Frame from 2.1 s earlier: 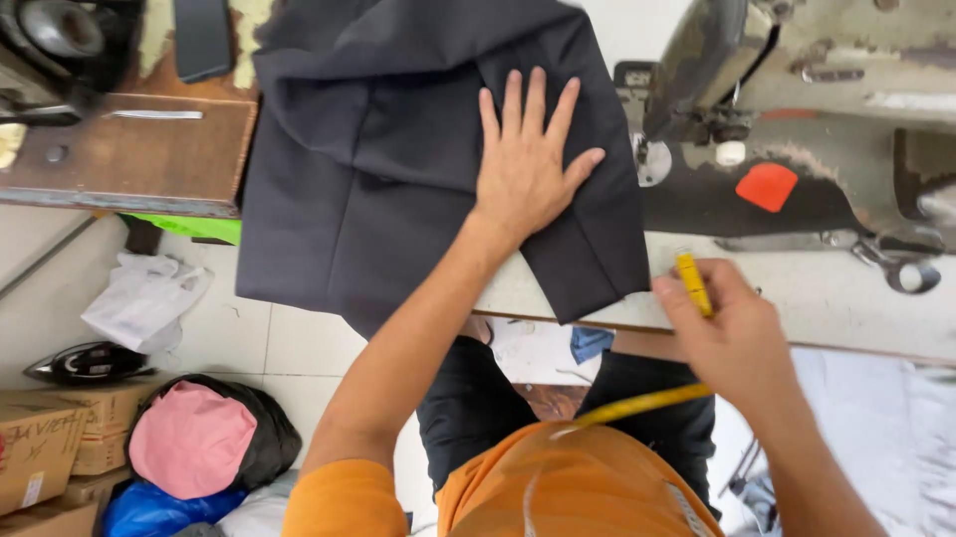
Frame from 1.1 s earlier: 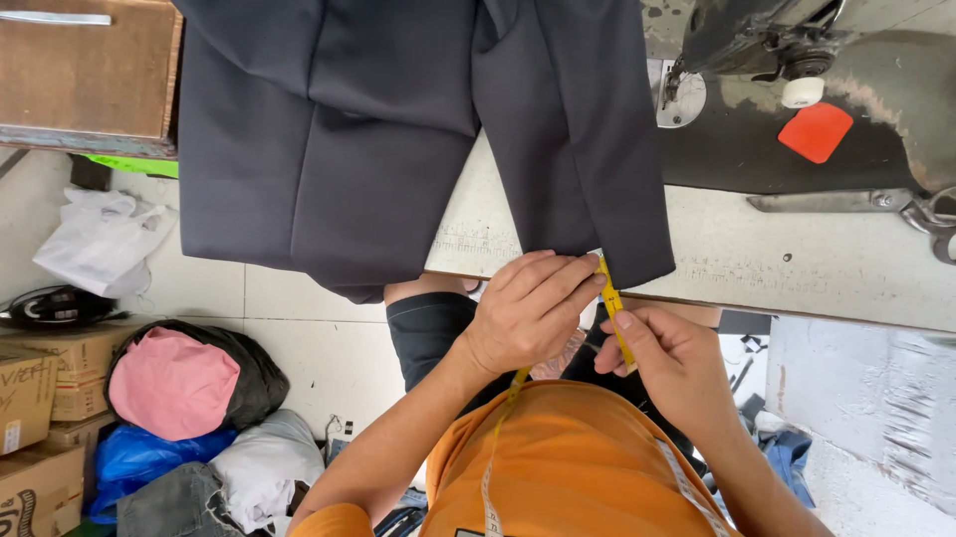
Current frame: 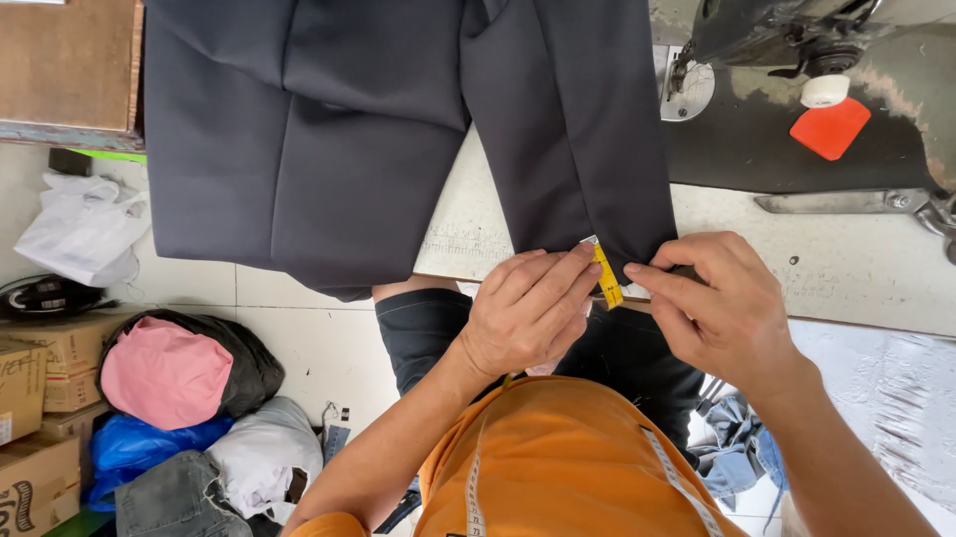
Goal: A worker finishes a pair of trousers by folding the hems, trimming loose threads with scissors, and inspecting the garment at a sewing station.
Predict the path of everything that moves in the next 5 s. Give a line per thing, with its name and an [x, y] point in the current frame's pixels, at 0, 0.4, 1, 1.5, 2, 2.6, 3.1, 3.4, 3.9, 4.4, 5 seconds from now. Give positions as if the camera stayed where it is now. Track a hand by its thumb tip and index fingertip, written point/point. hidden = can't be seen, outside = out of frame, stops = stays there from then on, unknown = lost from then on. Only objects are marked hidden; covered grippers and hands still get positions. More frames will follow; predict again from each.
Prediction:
dark grey trousers: [396, 127] [404, 111] [372, 115] [376, 132] [362, 133] [360, 112] [412, 14] [387, 7] [396, 171] [377, 114] [373, 115]
yellow and white tape measure: [606, 280] [604, 279] [605, 282] [605, 286] [602, 299] [509, 489] stops
red tailor's chalk: [829, 128] [829, 128] [761, 168] [582, 233] [810, 123] [840, 129] stops
left hand: [578, 291]/[598, 268] [586, 294]/[602, 263] [569, 303]/[590, 278] [561, 303]/[585, 282] [569, 339]/[587, 328] outside outside outside [573, 252]/[585, 235] [543, 274]/[532, 256] [553, 287]/[545, 280]
right hand: [667, 268]/[631, 272] [687, 263]/[671, 251] [745, 189]/[744, 174] [603, 234]/[578, 241] [851, 152]/[815, 129] [586, 443]/[629, 459] [685, 158]/[701, 95] [715, 115]/[696, 115] [629, 331]/[597, 306] [589, 273]/[578, 239] [575, 251]/[586, 260]

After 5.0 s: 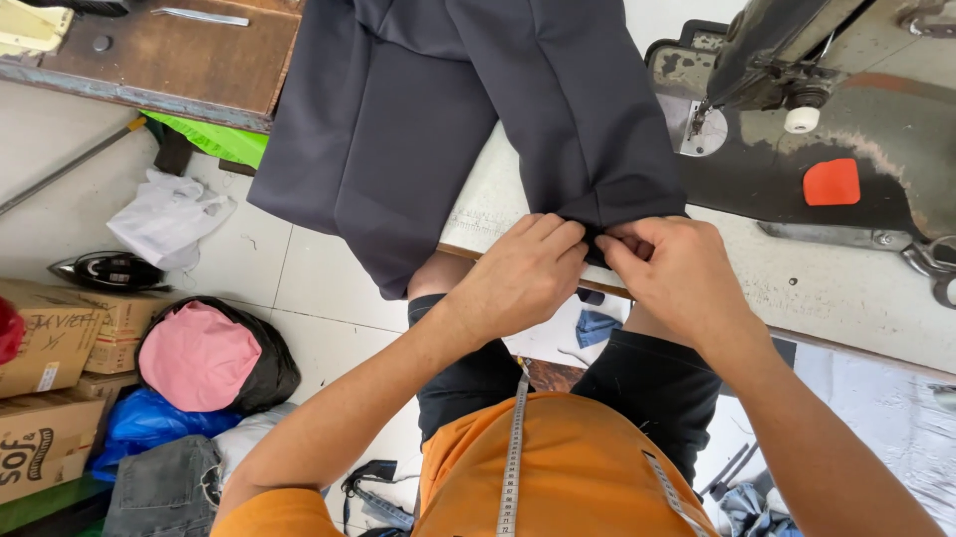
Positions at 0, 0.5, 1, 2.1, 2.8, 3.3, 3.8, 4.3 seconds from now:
left hand: [582, 264]/[575, 260] [589, 253]/[600, 231] [587, 255]/[607, 236] [597, 202]/[599, 197] [601, 217]/[600, 199] [612, 264]/[601, 242] [586, 224]/[575, 232] [591, 215]/[585, 223]
right hand: [603, 240]/[610, 251] [620, 237]/[615, 243] [628, 243]/[623, 248] [629, 276]/[618, 258] [627, 271]/[631, 262] [622, 266]/[619, 241] [611, 220]/[611, 208] [601, 219]/[607, 217]

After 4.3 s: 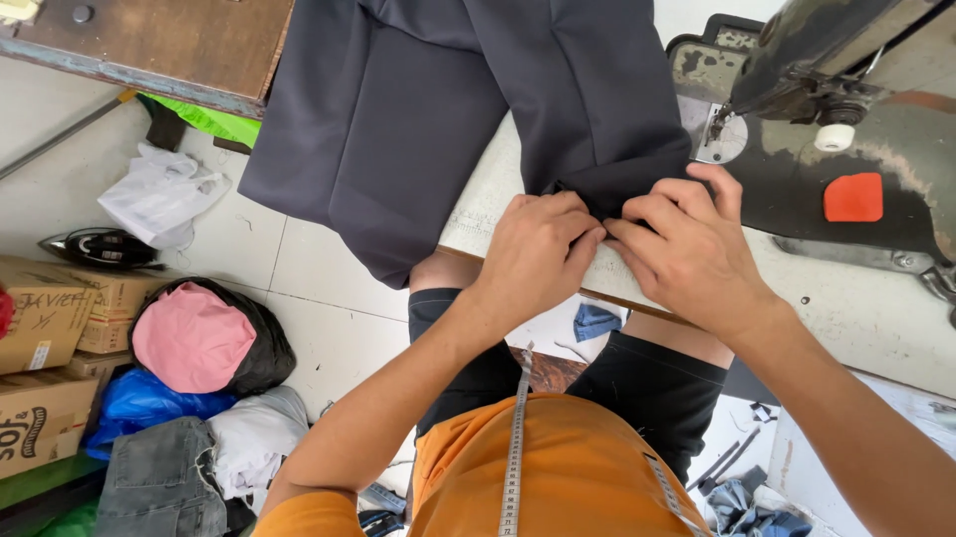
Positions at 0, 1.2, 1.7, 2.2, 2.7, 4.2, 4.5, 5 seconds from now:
dark grey trousers: [456, 104] [462, 100] [455, 105] [463, 119] [468, 123] [470, 125] [465, 123] [452, 48]
left hand: [602, 229]/[594, 236] [588, 187]/[584, 176] [594, 258]/[584, 246] [589, 234]/[577, 235] [594, 237]/[575, 243] [586, 222]/[566, 227] [587, 222]/[562, 228] [531, 77]/[487, 36]
right hand: [612, 234]/[619, 232] [606, 247]/[615, 251] [611, 247]/[617, 242] [615, 233]/[618, 234] [613, 238]/[619, 238] [611, 224]/[611, 215] [616, 231]/[607, 222] [600, 267]/[593, 223]

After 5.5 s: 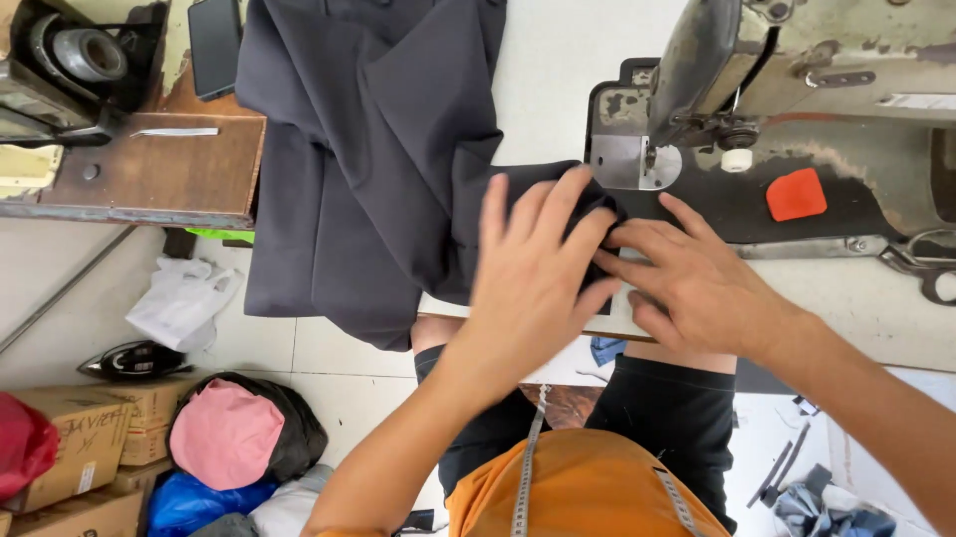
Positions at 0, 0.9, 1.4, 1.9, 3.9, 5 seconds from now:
dark grey trousers: [388, 164] [411, 149] [413, 140] [427, 113] [422, 127] [404, 144]
left hand: [596, 274]/[592, 230] [602, 241]/[610, 230] [607, 238]/[613, 187] [660, 175]/[658, 125] [632, 135]/[649, 81] [529, 161]/[516, 156]
right hand: [649, 297]/[598, 262] [643, 289]/[605, 260] [686, 159]/[680, 166] [724, 171]/[751, 195] outside [661, 241]/[646, 251]

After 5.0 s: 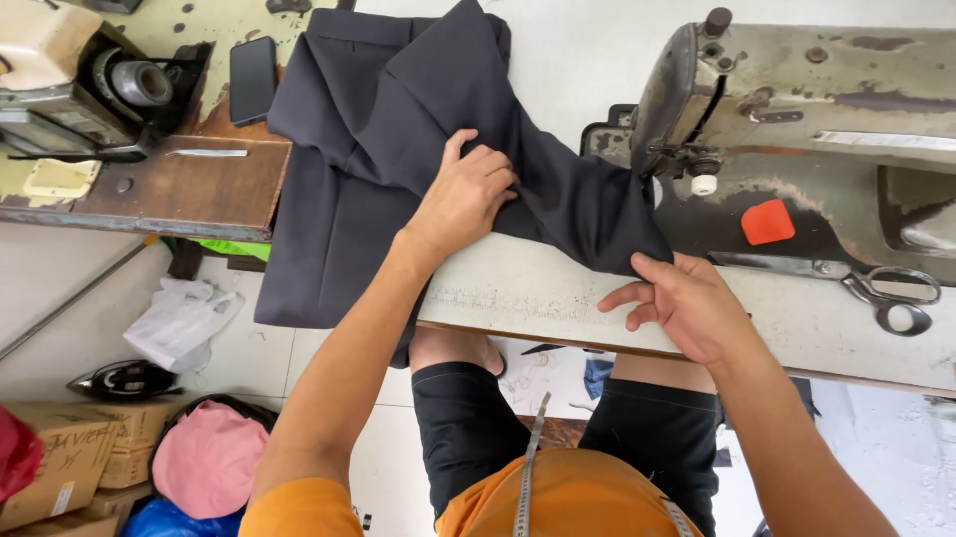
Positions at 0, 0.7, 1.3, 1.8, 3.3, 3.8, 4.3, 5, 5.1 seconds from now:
left hand: [520, 191]/[509, 186] [607, 269]/[589, 259] [604, 251]/[586, 238] [595, 241]/[577, 260] [483, 175]/[486, 170] [606, 236]/[635, 230] [636, 310]/[616, 254] [625, 256]/[615, 236] [613, 249]/[602, 239]
right hand: [636, 262]/[623, 271] [643, 252]/[618, 232] [627, 228]/[611, 222] [623, 235]/[633, 229] [612, 266]/[636, 262] [595, 295]/[608, 291] [623, 245]/[614, 244] [640, 237]/[629, 226] [641, 241]/[620, 221]

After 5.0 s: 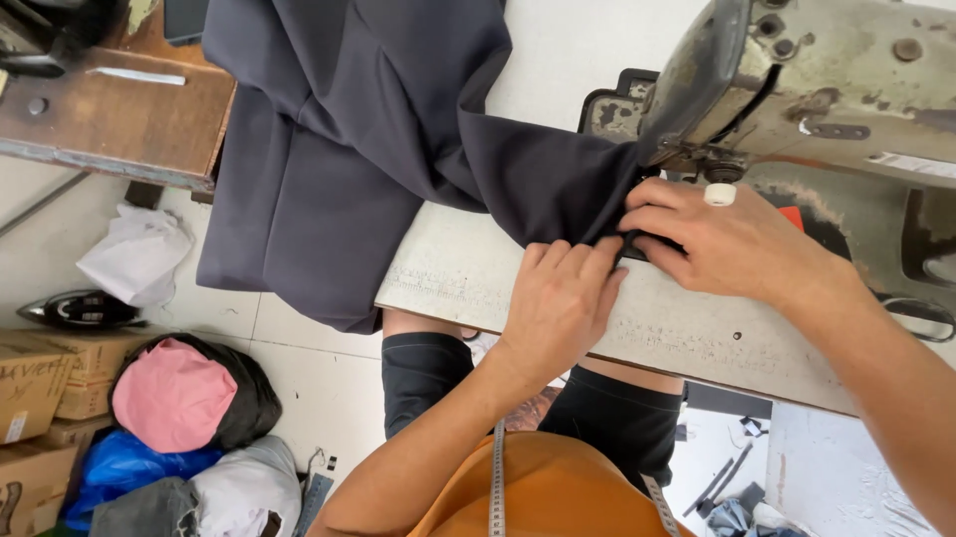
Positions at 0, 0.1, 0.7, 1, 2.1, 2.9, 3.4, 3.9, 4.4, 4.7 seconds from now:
dark grey trousers: [381, 142] [377, 151] [381, 145] [382, 143] [406, 137] [393, 132] [395, 122] [395, 142] [382, 145] [380, 145]
left hand: [625, 266]/[616, 241] [612, 256]/[601, 241] [615, 248]/[598, 269] [620, 248]/[604, 279] [433, 143]/[426, 129] [380, 94]/[377, 103] [597, 281]/[587, 256] [614, 300]/[596, 249] [612, 291]/[593, 227] [604, 287]/[586, 233]
right hand: [644, 240]/[633, 225] [645, 244]/[624, 217] [644, 231]/[627, 230] [648, 258]/[626, 230] [599, 257]/[632, 263] [632, 263]/[626, 247] [651, 261]/[628, 238] [602, 240]/[620, 248] [615, 233]/[612, 246] [625, 238]/[609, 229]

